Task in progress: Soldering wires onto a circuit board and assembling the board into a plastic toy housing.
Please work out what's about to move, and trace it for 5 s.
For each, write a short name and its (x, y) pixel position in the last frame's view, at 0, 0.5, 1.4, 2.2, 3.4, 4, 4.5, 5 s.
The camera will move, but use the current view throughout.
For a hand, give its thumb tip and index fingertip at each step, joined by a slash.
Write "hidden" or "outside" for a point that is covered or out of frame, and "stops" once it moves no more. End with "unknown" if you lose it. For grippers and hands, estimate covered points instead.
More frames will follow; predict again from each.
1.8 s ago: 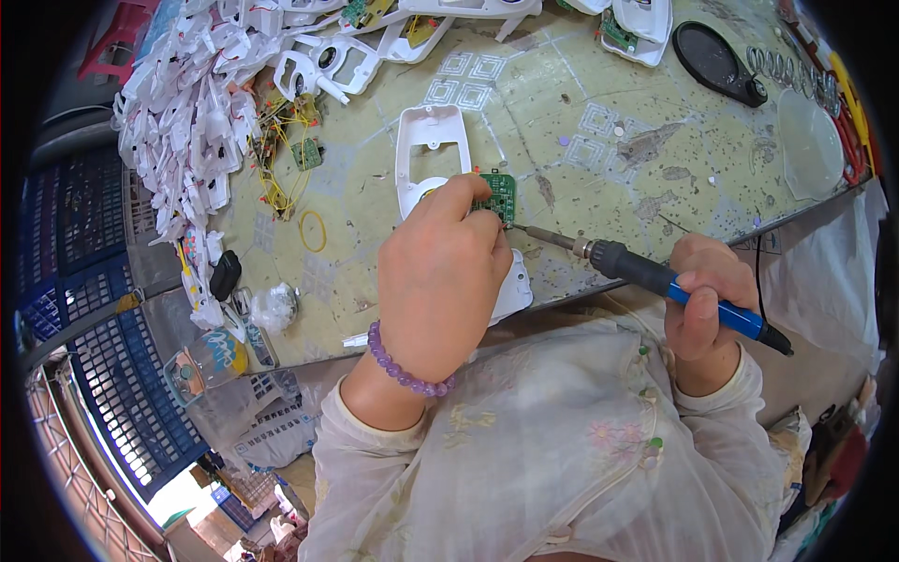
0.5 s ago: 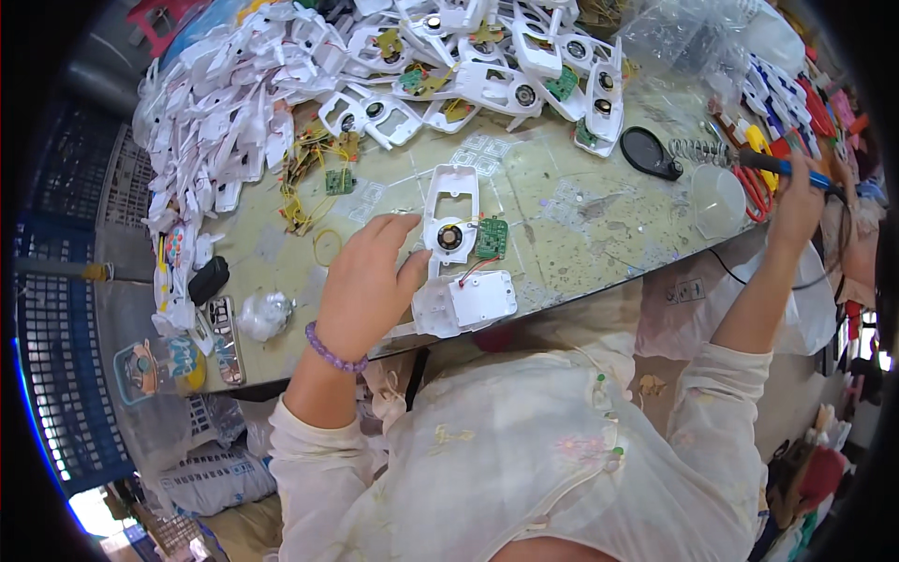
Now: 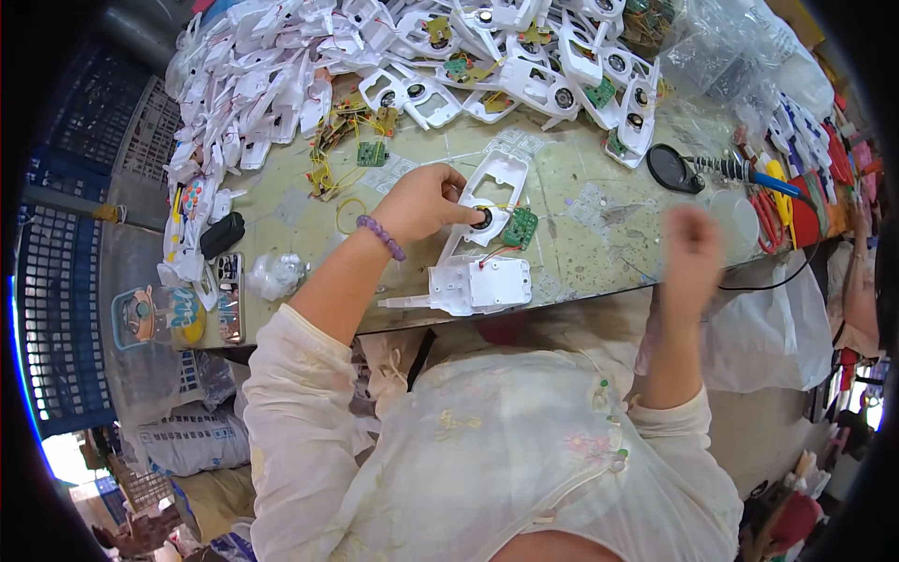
white front housing with speaker: (487, 201) (492, 186) (411, 249) hidden hidden hidden hidden hidden
green circuit board: (520, 228) (513, 223) (449, 300) hidden hidden hidden hidden hidden
white back housing with battery box: (480, 284) (480, 284) (484, 259) (481, 250) hidden hidden hidden hidden
left hand: (475, 220)/(457, 190) (473, 180)/(467, 177) (370, 213)/(434, 207) (497, 279)/(441, 217) (362, 353)/(336, 349) (278, 185)/(280, 168) (276, 71)/(279, 71) (297, 173)/(302, 151)
right hand: (673, 214)/(677, 211) (523, 230)/(532, 198) (460, 341)/(441, 330) (487, 356)/(473, 341) (562, 289)/(548, 280) (565, 263)/(558, 255) (564, 264)/(561, 255) (546, 278)/(557, 238)

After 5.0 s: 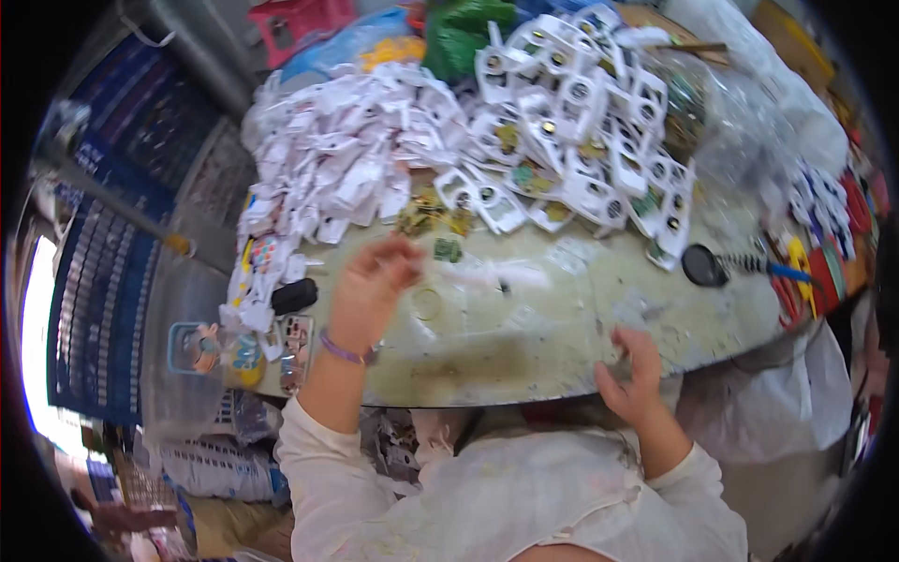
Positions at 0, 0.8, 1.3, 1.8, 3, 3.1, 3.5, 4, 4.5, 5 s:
white front housing with speaker: hidden hidden hidden hidden (595, 200) (589, 192) (623, 289) (589, 263) stops
green circuit board: hidden hidden hidden hidden (643, 266) (638, 253) (623, 241) (594, 296) (568, 324) (594, 313)
white back housing with battery box: (499, 277) (532, 372) (532, 372) (532, 372) (532, 372) (532, 372) (532, 372) (532, 372) (531, 367) (538, 363)
left hand: (399, 259)/(404, 240) (547, 211)/(549, 186) (552, 50)/(559, 40) (538, 43)/(537, 31) (570, 216)/(580, 216) (571, 227)/(578, 228) (574, 267)/(580, 256) (551, 283)/(541, 260) (527, 397)/(515, 350) (538, 320)/(542, 292)
right hand: (596, 370)/(608, 337) (596, 367)/(604, 344) (607, 363)/(612, 355) (605, 366)/(610, 357) (642, 248)/(632, 232) (626, 241)/(629, 222) (613, 249)/(616, 222) (590, 303)/(584, 277) (585, 331)/(583, 309) (601, 302)/(595, 296)

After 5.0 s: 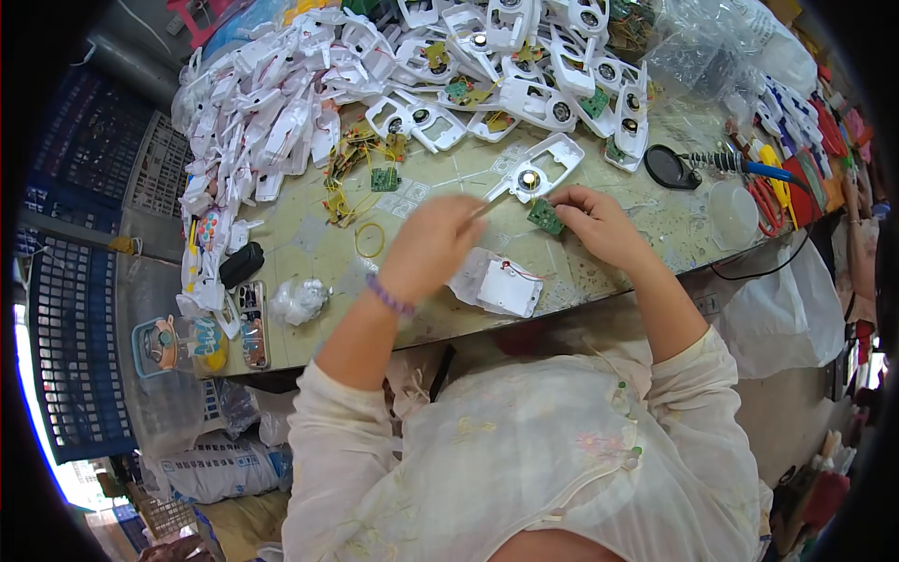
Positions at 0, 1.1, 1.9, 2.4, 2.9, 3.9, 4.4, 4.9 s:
white front housing with speaker: (538, 173) (529, 196) (508, 207) stops
green circuit board: (546, 216) (552, 228) (531, 234) (531, 234) (531, 234) (525, 241) (529, 237) (525, 234)
left hand: (487, 237)/(487, 207) (502, 234)/(494, 223) (461, 289)/(461, 266) (504, 283)/(509, 258) (505, 281)/(507, 249) (497, 273)/(497, 263) (510, 275)/(508, 267) (500, 268)/(504, 257)
right hand: (555, 209)/(548, 204) (557, 222)/(548, 215) (526, 311)/(534, 286) (530, 284)/(530, 262) (515, 270)/(509, 255) (528, 267)/(533, 241) (544, 254)/(544, 227) (543, 256)/(538, 230)

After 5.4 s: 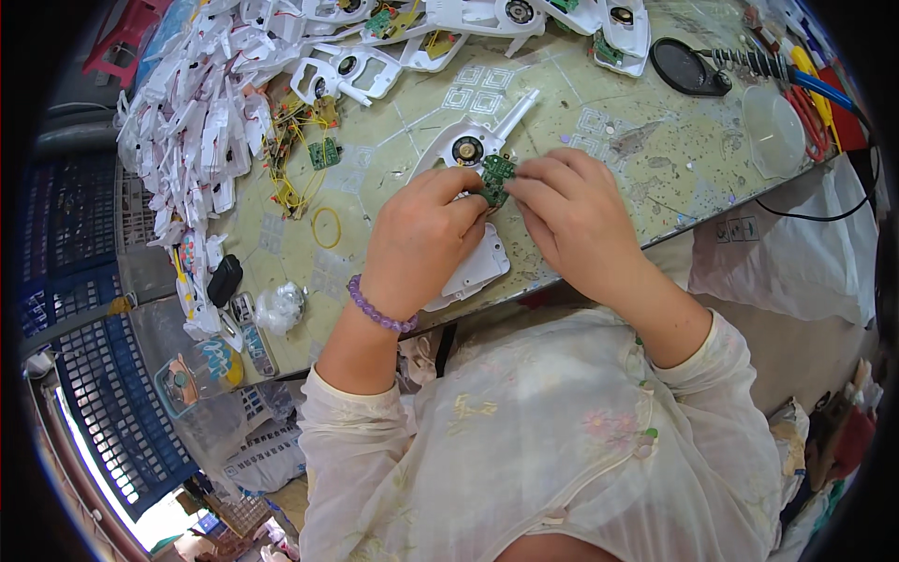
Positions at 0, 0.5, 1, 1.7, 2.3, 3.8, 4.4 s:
blue and black soldering iron: (789, 74) (789, 74) (789, 74) (789, 74) (789, 74) (627, 237) (608, 247)
left hand: (475, 218)/(479, 206) (468, 225)/(466, 211) (470, 229)/(469, 215) (466, 226)/(467, 222) (479, 219)/(479, 212) stops
right hand: (535, 210)/(516, 183) (505, 215)/(498, 196) (497, 232)/(496, 216) (507, 274)/(509, 260) (580, 241)/(582, 216) (693, 263)/(679, 246) (661, 277)/(651, 256)

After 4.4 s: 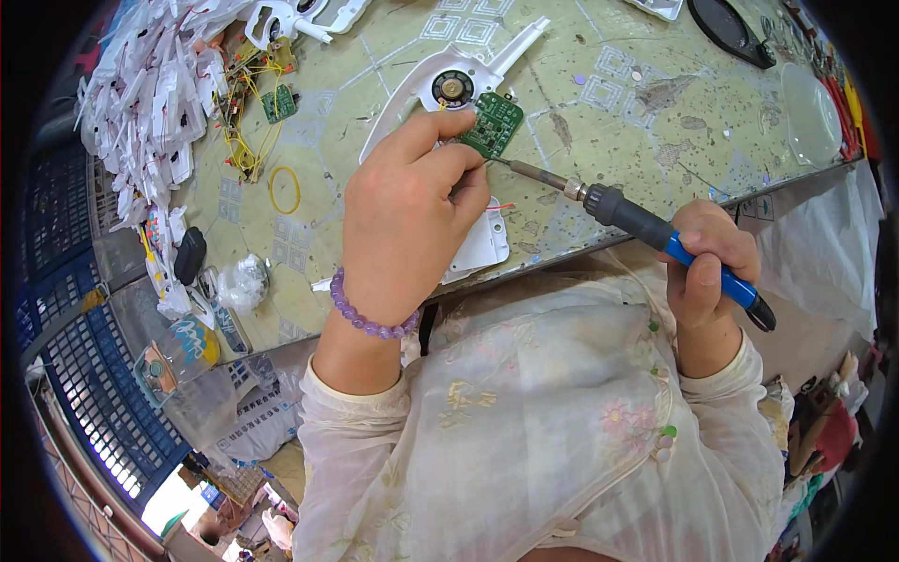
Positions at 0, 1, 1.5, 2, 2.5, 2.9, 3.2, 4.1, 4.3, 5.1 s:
blue and black soldering iron: (632, 221) (627, 221) (657, 212) (696, 208) (712, 217) (723, 219) (714, 222) (694, 237) (669, 242) (645, 234)
white back housing with battery box: (476, 239) (476, 239) (476, 239) (476, 239) (476, 239) (453, 197) (453, 218) stops
left hand: (466, 167)/(468, 158) (470, 173)/(469, 167) (468, 174)/(467, 166) (473, 218)/(478, 195) (476, 207)/(475, 193) (449, 204)/(449, 193) (443, 183)/(437, 162) (446, 172)/(455, 160) (447, 172)/(452, 165) (440, 173)/(449, 164)
right hand: (694, 267)/(683, 237) (698, 272)/(684, 239) (725, 258)/(708, 229) (756, 237)/(730, 215) (747, 239)/(727, 210) (740, 237)/(724, 212) (735, 235)/(720, 211) (709, 245)/(697, 221) (676, 253)/(675, 233) (660, 251)/(663, 237)

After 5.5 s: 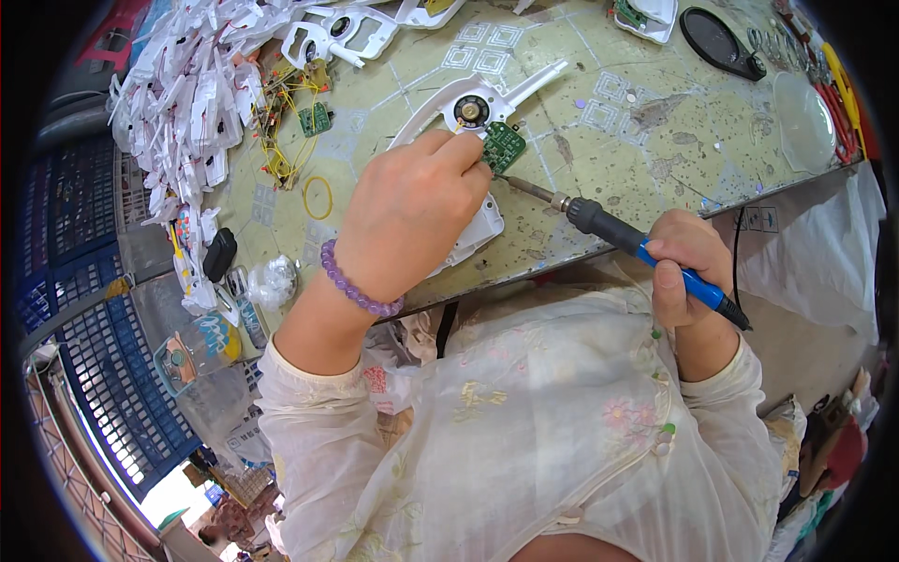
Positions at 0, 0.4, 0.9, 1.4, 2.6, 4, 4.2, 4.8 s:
blue and black soldering iron: (615, 232) (629, 229) hidden hidden (818, 65) stops
white front housing with speaker: (455, 115) (455, 115) (455, 115) (460, 117) (377, 227) (396, 352) hidden hidden
green circuit board: (501, 148) (502, 146) (494, 143) (503, 138) (439, 243) hidden hidden hidden
white back housing with battery box: (472, 232) (472, 232) (472, 232) (472, 232) (452, 200) hidden hidden hidden
left hand: (459, 186)/(468, 179) (462, 182)/(469, 175) (467, 181)/(470, 178) (422, 126)/(415, 96) (419, 274)/(393, 234) (404, 366)/(401, 346) (448, 323)/(430, 307) (429, 328)/(428, 312)
right hand: (649, 261)/(652, 249) (670, 255)/(667, 241) unknown

